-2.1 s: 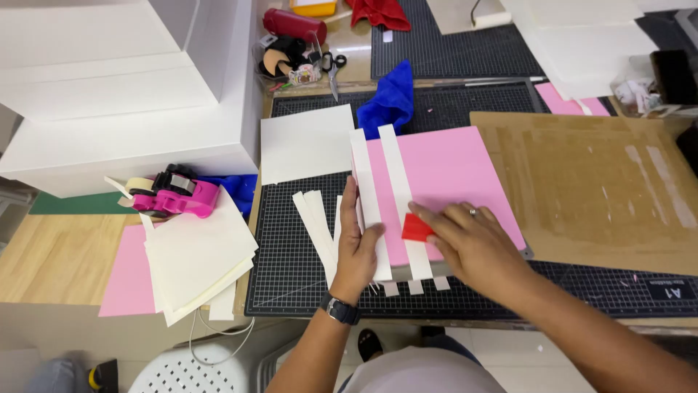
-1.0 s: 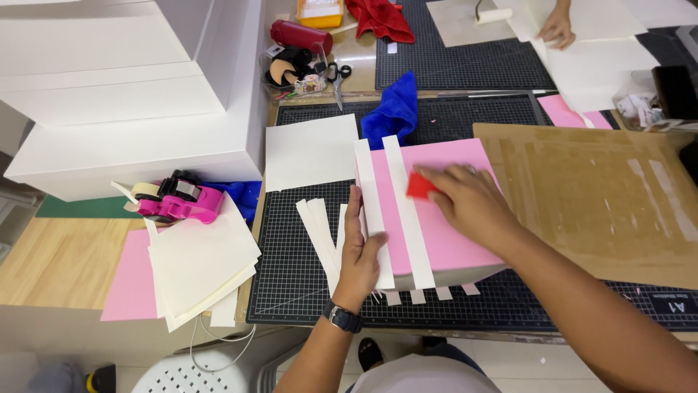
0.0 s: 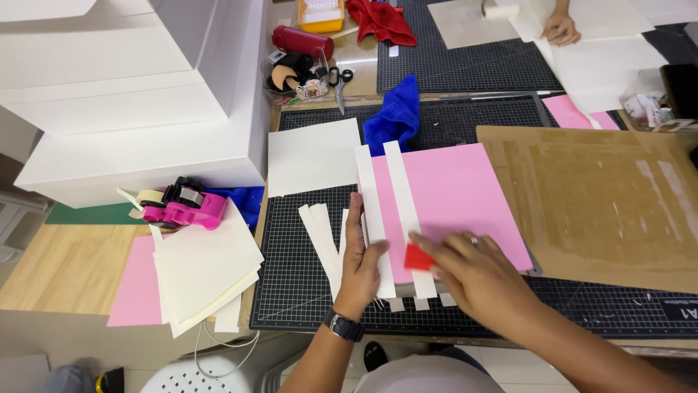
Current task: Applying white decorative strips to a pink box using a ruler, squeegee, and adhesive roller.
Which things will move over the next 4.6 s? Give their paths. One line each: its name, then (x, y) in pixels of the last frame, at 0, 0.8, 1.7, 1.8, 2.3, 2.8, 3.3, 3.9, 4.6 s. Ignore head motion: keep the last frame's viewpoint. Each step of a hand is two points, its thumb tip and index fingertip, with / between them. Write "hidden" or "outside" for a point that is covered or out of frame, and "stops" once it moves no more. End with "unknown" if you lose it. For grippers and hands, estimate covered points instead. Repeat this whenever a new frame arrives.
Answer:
red plastic squeegee: (419, 258) (516, 231) (398, 137) (398, 136) (397, 139) (408, 255) (424, 257) (419, 160) (422, 240)
left hand: (382, 241)/(353, 196) (377, 235)/(347, 192) (380, 252)/(349, 202) (380, 252)/(350, 202) (381, 251)/(351, 201) (380, 252)/(346, 200) (380, 253)/(348, 201) (380, 249)/(339, 200) (380, 250)/(342, 199)
right hand: (439, 270)/(412, 234) (516, 231)/(520, 196) (408, 149)/(399, 124) (407, 146)/(400, 120) (408, 150)/(401, 124) (424, 270)/(406, 243) (438, 273)/(422, 242) (428, 172)/(419, 147) (435, 251)/(414, 225)

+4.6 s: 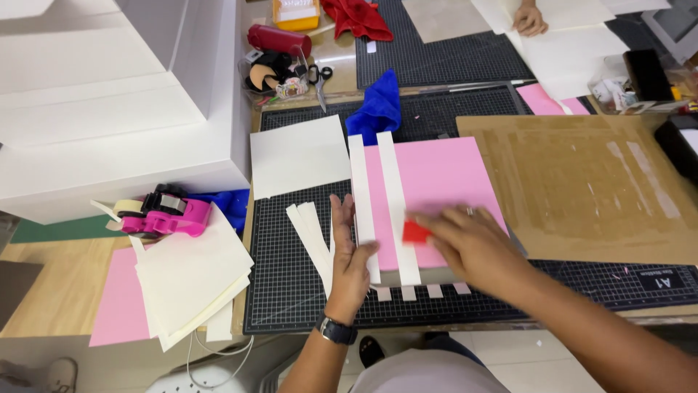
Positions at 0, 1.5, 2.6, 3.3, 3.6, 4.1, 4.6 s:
red plastic squeegee: (416, 231) (516, 288) stops
steel ruler: (517, 242) (506, 230) (521, 180) (428, 211) (419, 211) (419, 218) (421, 217)
left hand: (375, 244)/(333, 195) (390, 255)/(388, 238) (386, 141)/(390, 143) (377, 139)/(388, 127) (386, 143)/(396, 130) (399, 126)/(400, 103) (402, 129)/(403, 117)
right hand: (430, 241)/(407, 217) (506, 265)/(511, 247) (546, 236)/(542, 241) (444, 299)/(446, 291) (432, 295)/(430, 290) (430, 297)/(425, 276) (433, 296)/(424, 278)

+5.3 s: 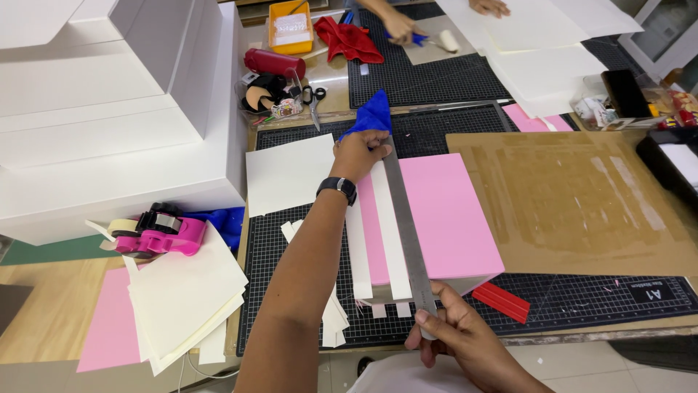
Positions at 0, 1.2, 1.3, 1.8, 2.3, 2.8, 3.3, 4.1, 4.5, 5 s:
left hand: (388, 149)/(388, 135) (390, 147)/(390, 133) (390, 146)/(390, 132) (384, 139)/(384, 124) (381, 137)/(383, 124) (380, 136)/(381, 123) (355, 133)/(351, 118) (365, 336)/(332, 278) (380, 323)/(344, 278) (371, 322)/(338, 279)
right hand: (418, 313)/(411, 291) (420, 314)/(413, 294) (421, 315)/(414, 296) (423, 316)/(415, 295) (424, 316)/(414, 299) (426, 317)/(417, 300) (472, 305)/(453, 293) (516, 289)/(522, 270) (483, 300)/(501, 264) (483, 301)/(501, 266)

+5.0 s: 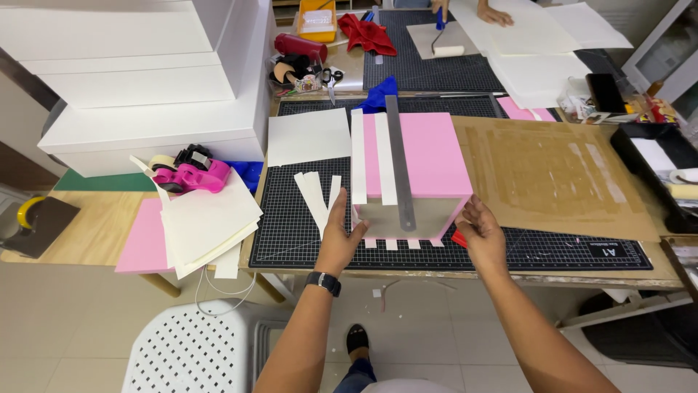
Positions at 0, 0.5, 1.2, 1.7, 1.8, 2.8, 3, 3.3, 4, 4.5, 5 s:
white paper strip: hidden hidden hidden hidden hidden (310, 216) (424, 241) (539, 253) (655, 200) (593, 137) (528, 164)
left hand: (366, 222)/(342, 190) (364, 222)/(344, 192) (332, 254)/(319, 236) (337, 227)/(307, 209) (333, 228)/(307, 209) (313, 223)/(307, 213) (451, 290)/(453, 283) (557, 289)/(558, 279) (549, 185)/(543, 170) (531, 153)/(520, 144) (541, 177)/(541, 164)
right hand: (458, 222)/(475, 196) (454, 226)/(473, 201) (438, 302)/(446, 280) (425, 324)/(425, 305) (424, 323)/(425, 305) (465, 342)/(457, 323) (506, 351)/(490, 330) (550, 317)/(542, 313) (666, 230)/(661, 230) (605, 142)/(599, 144) (539, 185)/(536, 193)

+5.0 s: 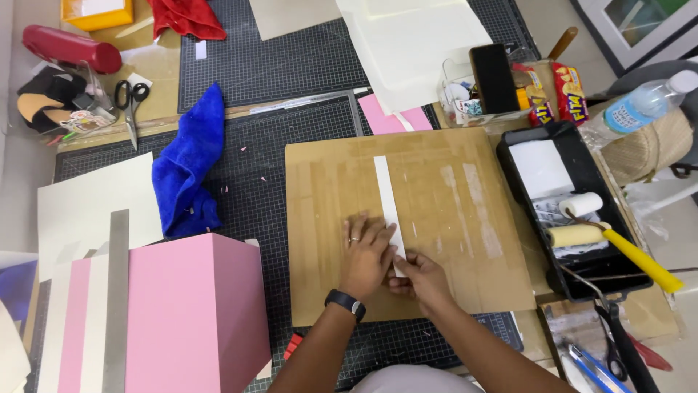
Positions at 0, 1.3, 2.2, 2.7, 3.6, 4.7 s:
yellow-handled glue roller: (626, 247) (616, 230) (595, 218) (579, 203) (583, 207) (411, 245)
left hand: (395, 249)/(395, 227) (602, 331)/(626, 327) (640, 355)/(652, 359) (642, 359)/(650, 365) (525, 324)/(530, 305) (405, 300)/(401, 281)
right hand: (395, 257)/(397, 258) (626, 245)/(629, 228) (616, 222)/(611, 224) (603, 207)/(595, 207) (599, 223)/(599, 208) (412, 258)/(414, 254)

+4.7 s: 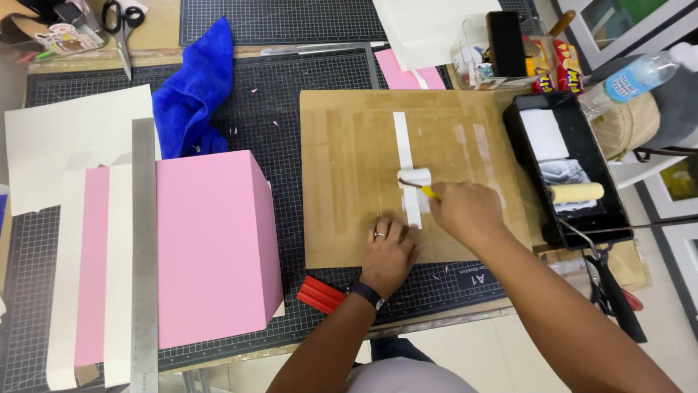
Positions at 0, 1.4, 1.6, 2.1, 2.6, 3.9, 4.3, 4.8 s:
yellow-handled glue roller: (430, 191) (411, 135) (409, 135) (416, 157) (444, 226) (418, 137) (436, 210) (609, 201)
left hand: (418, 248)/(414, 229) (381, 122)/(386, 111) (395, 104)/(397, 108) (395, 103)/(390, 102) (393, 106)/(389, 115) (389, 97)/(389, 100) (391, 101)/(387, 111) (393, 110)/(392, 115)
right hand: (435, 199)/(434, 198) (414, 147)/(417, 140) (415, 149)/(416, 143) (423, 174)/(423, 166) (454, 242)/(454, 225) (422, 148)/(424, 143) (446, 224)/(446, 209) (617, 221)/(625, 202)

